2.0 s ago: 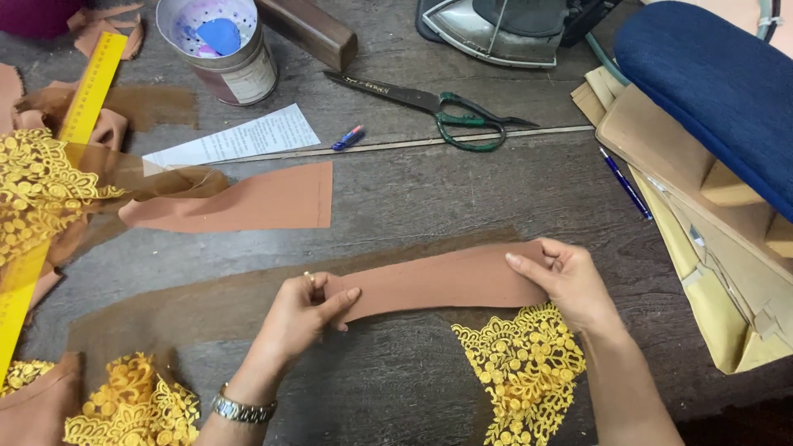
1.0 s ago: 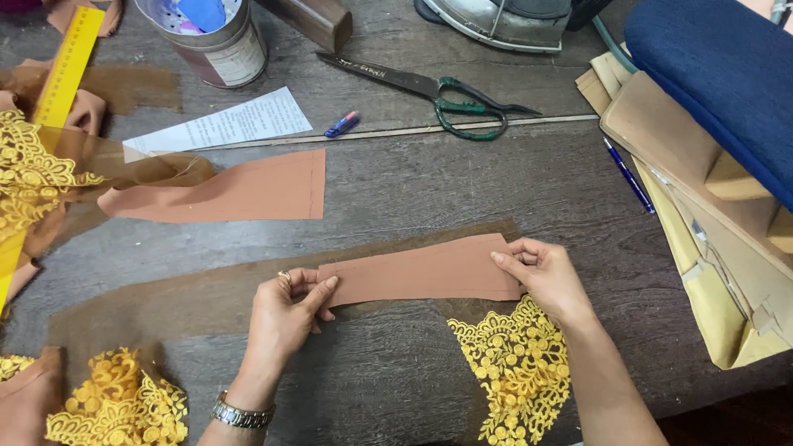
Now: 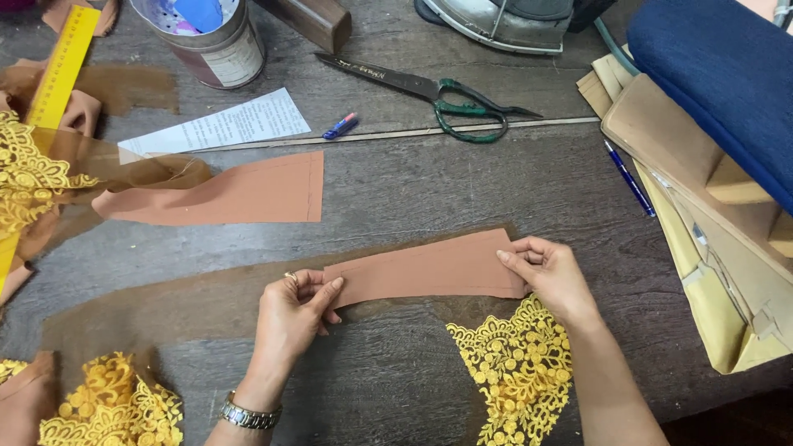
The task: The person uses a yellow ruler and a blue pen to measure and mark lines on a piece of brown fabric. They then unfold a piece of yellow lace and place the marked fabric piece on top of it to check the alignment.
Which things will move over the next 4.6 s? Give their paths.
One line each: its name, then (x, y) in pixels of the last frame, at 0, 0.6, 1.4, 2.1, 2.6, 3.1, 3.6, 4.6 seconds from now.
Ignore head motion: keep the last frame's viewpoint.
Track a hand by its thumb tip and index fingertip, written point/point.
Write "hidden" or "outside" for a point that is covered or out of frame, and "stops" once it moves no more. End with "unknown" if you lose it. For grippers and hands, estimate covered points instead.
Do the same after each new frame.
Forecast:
right hand: (499, 256)/(501, 251) (507, 257)/(509, 252) (509, 255)/(510, 254) (508, 257)/(510, 255) (513, 261)/(515, 255) (512, 267)/(513, 262) (519, 256)/(512, 263) (528, 256)/(520, 267)

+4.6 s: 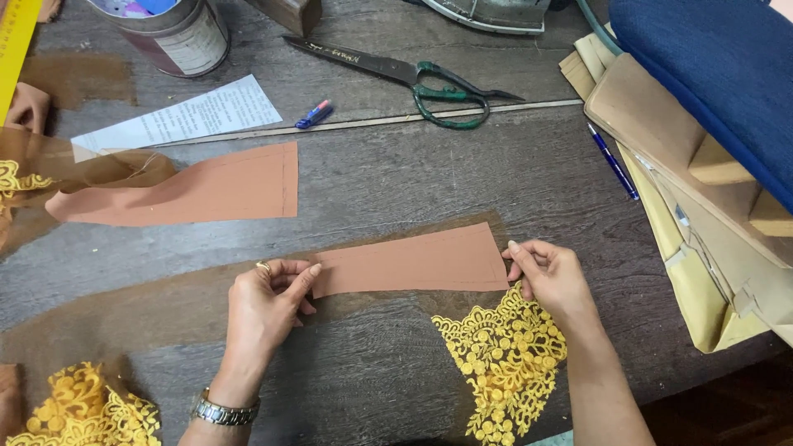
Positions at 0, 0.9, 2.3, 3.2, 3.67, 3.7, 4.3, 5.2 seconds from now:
right hand: (512, 243)/(505, 255) (535, 241)/(519, 253) (514, 264)/(507, 262) (522, 278)/(525, 271) (518, 274)/(519, 264) (518, 272)/(518, 263) (526, 264)/(527, 257) (516, 259)/(517, 250)

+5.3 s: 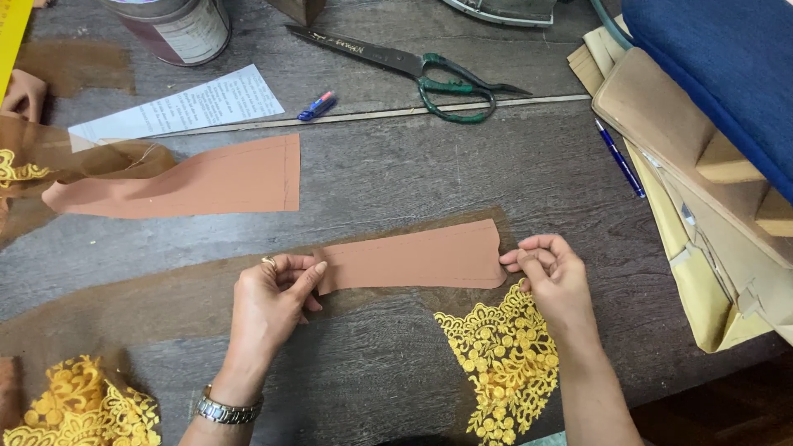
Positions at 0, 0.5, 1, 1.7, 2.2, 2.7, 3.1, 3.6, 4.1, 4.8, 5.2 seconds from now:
left hand: (325, 268)/(318, 271) (323, 269)/(317, 270) (320, 267)/(315, 270) (305, 266)/(299, 270) (307, 266)/(299, 271) stops
right hand: (520, 254)/(521, 245) (512, 249)/(519, 244) (498, 257)/(517, 246) (494, 259)/(511, 247) (495, 259)/(509, 248) (496, 254)/(509, 249) (494, 254)/(508, 247) (500, 255)/(514, 248) (500, 257)/(513, 250) (504, 257)/(515, 251) (517, 252)/(520, 250)

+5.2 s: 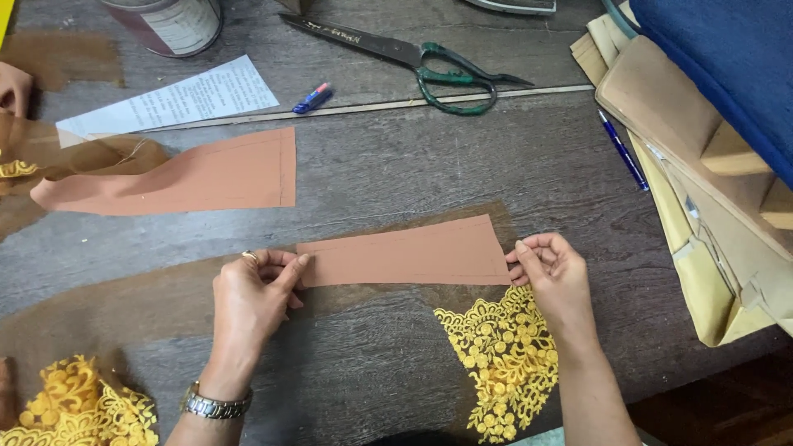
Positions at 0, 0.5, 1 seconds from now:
left hand: (307, 259)/(299, 268) (307, 258)/(299, 269) (287, 261)/(283, 273)

